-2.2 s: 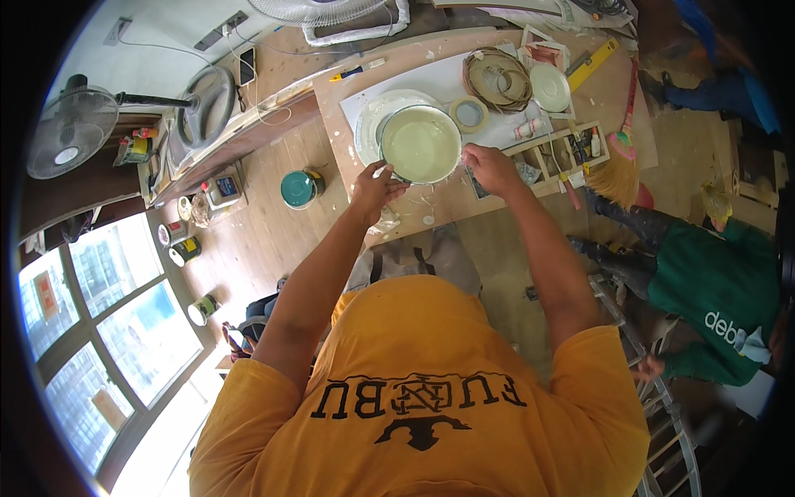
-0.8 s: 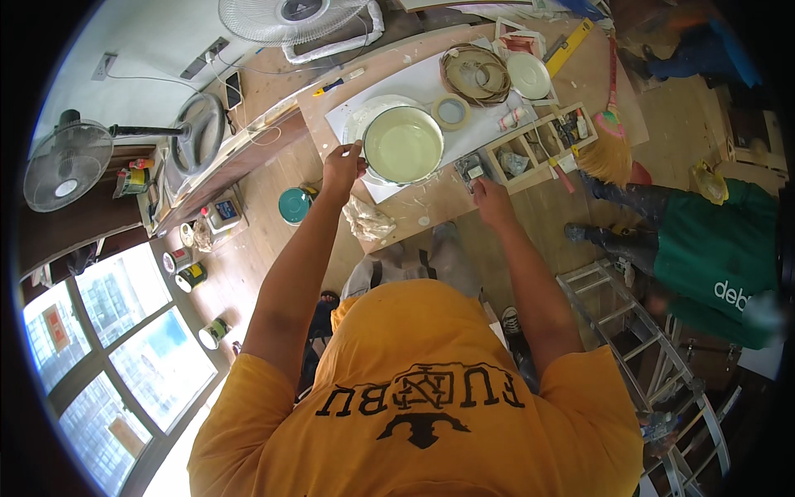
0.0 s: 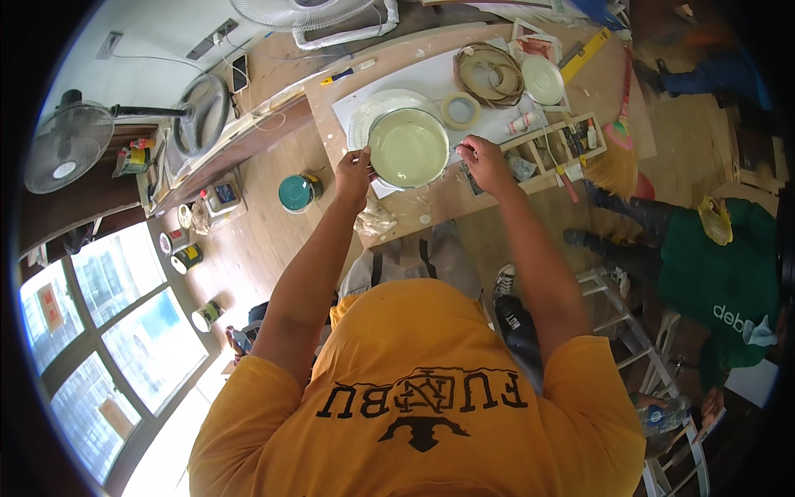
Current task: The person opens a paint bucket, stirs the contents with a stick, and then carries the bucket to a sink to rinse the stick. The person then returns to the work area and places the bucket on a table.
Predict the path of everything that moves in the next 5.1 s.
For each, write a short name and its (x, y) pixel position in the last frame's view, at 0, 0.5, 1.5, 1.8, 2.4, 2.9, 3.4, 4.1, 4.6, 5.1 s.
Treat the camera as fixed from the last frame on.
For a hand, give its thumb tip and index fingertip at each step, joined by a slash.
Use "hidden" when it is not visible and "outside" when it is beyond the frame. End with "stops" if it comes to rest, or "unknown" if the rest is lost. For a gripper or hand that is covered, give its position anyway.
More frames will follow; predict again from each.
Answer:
small wooden-handled scraper tool: (460, 149) (456, 149) (444, 175) (457, 195) (454, 165) (444, 177) (454, 171) (426, 193) (433, 185) (426, 187)
right hand: (460, 150)/(465, 150) (457, 147)/(460, 147) (442, 178)/(447, 178) (452, 196)/(456, 195) (454, 164)/(460, 163) (440, 178)/(445, 177) (453, 172)/(458, 174) (427, 191)/(432, 192) stops

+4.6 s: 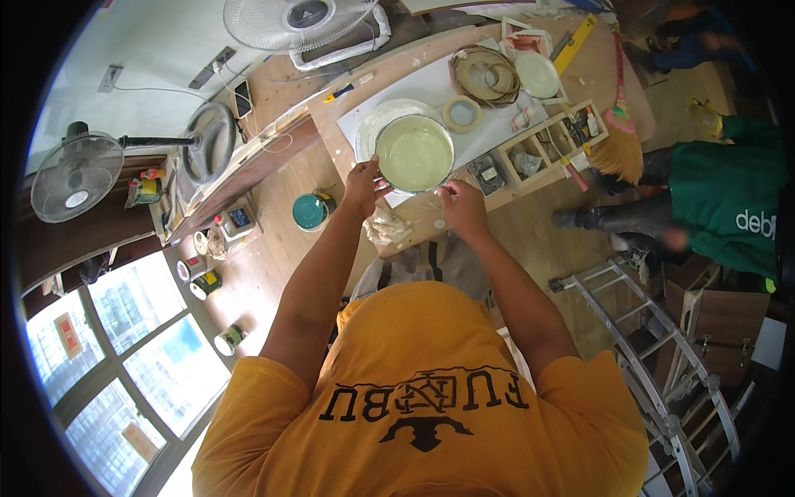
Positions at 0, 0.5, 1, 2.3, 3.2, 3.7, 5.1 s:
small wooden-handled scraper tool: (443, 188) (437, 190) (435, 194) (477, 181) (497, 145) (463, 125) (467, 134)
left hand: (376, 155)/(381, 164) (377, 155)/(381, 164) (375, 154)/(380, 164) (371, 157)/(379, 166) (386, 156)/(390, 164) (390, 153)/(394, 161) (393, 154)/(396, 162)
right hand: (440, 190)/(445, 192) (435, 190)/(442, 193) (430, 196)/(435, 197) (468, 186)/(476, 178) (501, 148)/(500, 145) (465, 126)/(469, 123) (469, 127)/(472, 129)

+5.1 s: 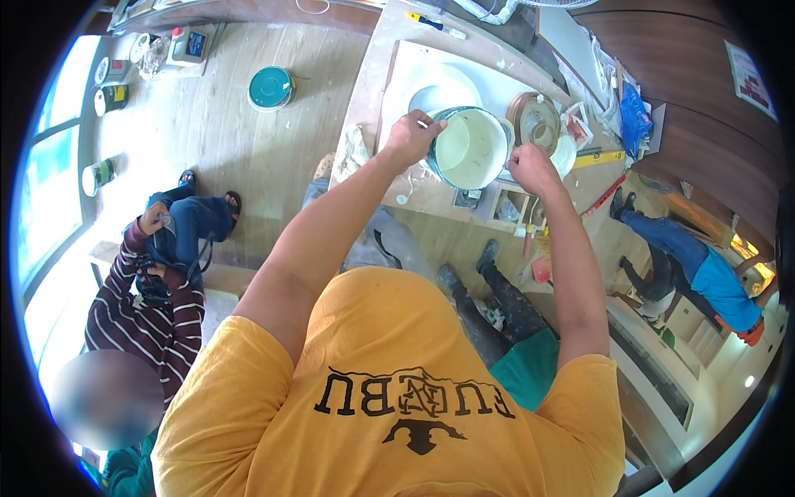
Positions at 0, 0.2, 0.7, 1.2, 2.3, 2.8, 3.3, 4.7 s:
small wooden-handled scraper tool: (507, 165) (504, 169) (499, 170) (497, 171) (500, 174) (493, 183) (484, 189) (481, 195)
left hand: (446, 126)/(432, 129) (446, 126)/(431, 129) (483, 178)/(489, 167) (480, 173)/(482, 174) (446, 176)/(440, 187) (445, 175)/(444, 185) (445, 179)/(441, 190) (452, 183)/(459, 186)
right hand: (515, 163)/(514, 165) (511, 170)/(513, 172) (504, 174)/(504, 174) (502, 175)/(501, 174) (506, 175)/(506, 178) (496, 185)/(499, 188) (485, 190)/(489, 194) (474, 201)/(478, 205)

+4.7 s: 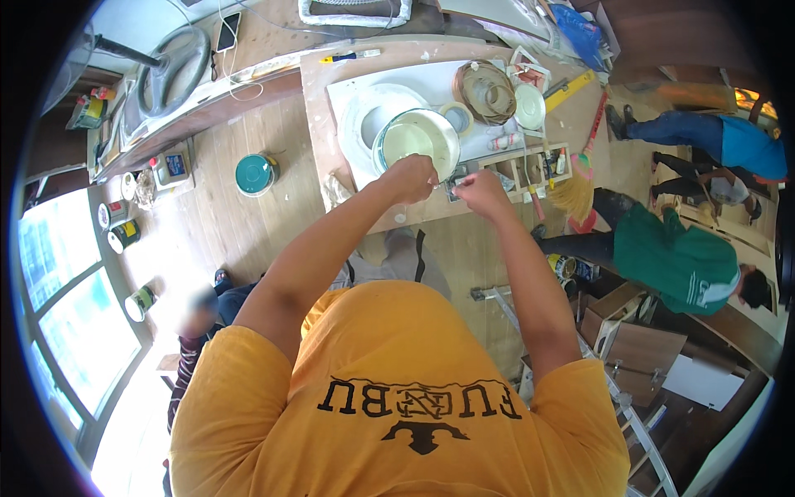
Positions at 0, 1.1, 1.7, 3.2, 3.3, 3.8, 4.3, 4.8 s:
small wooden-handled scraper tool: (458, 183) (457, 193) (480, 143) (469, 160) (469, 160) (462, 188) (462, 209) (456, 219)
left hand: (424, 185)/(433, 185) (368, 122)/(374, 128) (368, 168)/(377, 173) (401, 176)/(396, 180) (401, 176)/(396, 180) (399, 176)/(395, 180) (434, 201)/(433, 185) (429, 191)/(426, 192)
right hand: (454, 191)/(461, 193) (465, 179)/(452, 178) (484, 133)/(470, 138) (473, 157)/(475, 160) (473, 159)/(476, 162) (463, 184)/(464, 192) (462, 210)/(461, 218) (460, 222)/(458, 222)

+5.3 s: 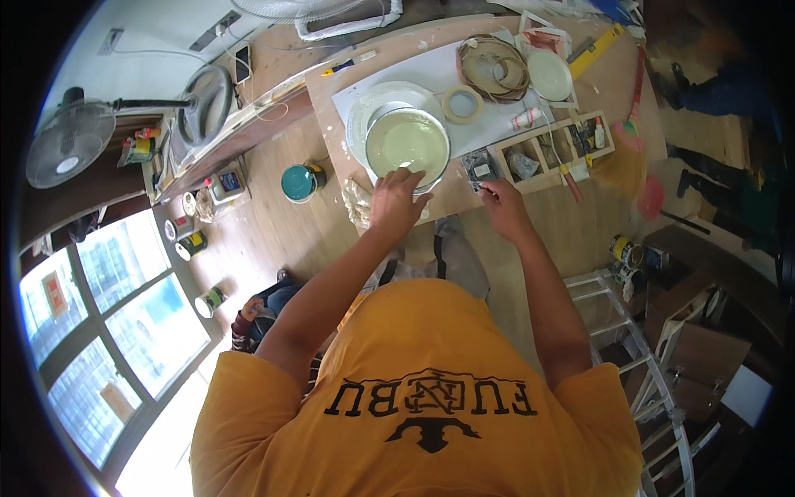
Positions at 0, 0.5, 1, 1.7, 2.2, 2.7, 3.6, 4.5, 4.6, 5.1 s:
small wooden-handled scraper tool: (482, 188) (471, 196) (461, 190) (464, 196) (463, 188) (467, 199) (476, 207) (479, 194) (481, 197) (492, 211)
left hand: (428, 191)/(424, 181) (427, 220)/(425, 220) (416, 199)/(416, 194) (428, 185)/(431, 189) (426, 185)/(427, 188) (428, 187)/(425, 186) (417, 162)/(411, 162) (368, 202)/(370, 197) (379, 197)/(381, 193) (417, 185)/(419, 180)
right hand: (482, 193)/(482, 187) (470, 199)/(470, 193) (463, 193)/(465, 188) (461, 198)/(463, 194) (462, 192)/(463, 187) (463, 204)/(465, 197) (474, 212)/(476, 206) (477, 200)/(479, 193) (479, 203)/(481, 196) (488, 217)/(491, 209)

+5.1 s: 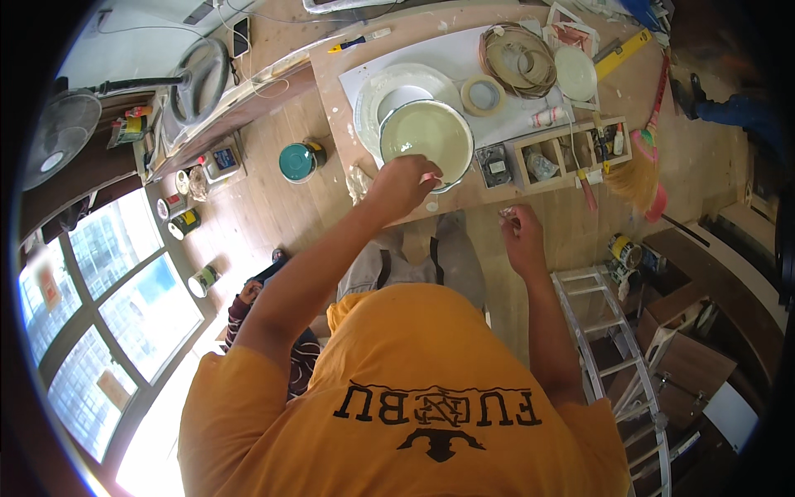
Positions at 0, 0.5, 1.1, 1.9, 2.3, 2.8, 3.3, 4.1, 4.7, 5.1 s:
open paint bucket with pale paint: (426, 144) (426, 144) (426, 144) (418, 143) (436, 147) (442, 183) (391, 257) (635, 306) (686, 282) (696, 234)
small wooden-handled scraper tool: (508, 215) (519, 230) (512, 223) (530, 163) (529, 157) (528, 191) (515, 146) (541, 339) (695, 299) (699, 239)
left hand: (434, 185)/(436, 178) (448, 179)/(451, 177) (384, 119)/(387, 111) (359, 155)/(371, 168) (396, 132)/(410, 144) (394, 154)/(397, 173) (341, 266)/(338, 274) (655, 296)/(652, 269) (691, 288)/(686, 270) (703, 238)/(691, 235)
right hand: (504, 221)/(508, 213) (516, 236)/(518, 228) (508, 231)/(511, 217) (521, 172)/(530, 156) (521, 173)/(531, 159) (517, 192)/(529, 184) (507, 150)/(519, 148) (532, 341)/(541, 345) (684, 294)/(692, 299) (692, 245)/(701, 247)

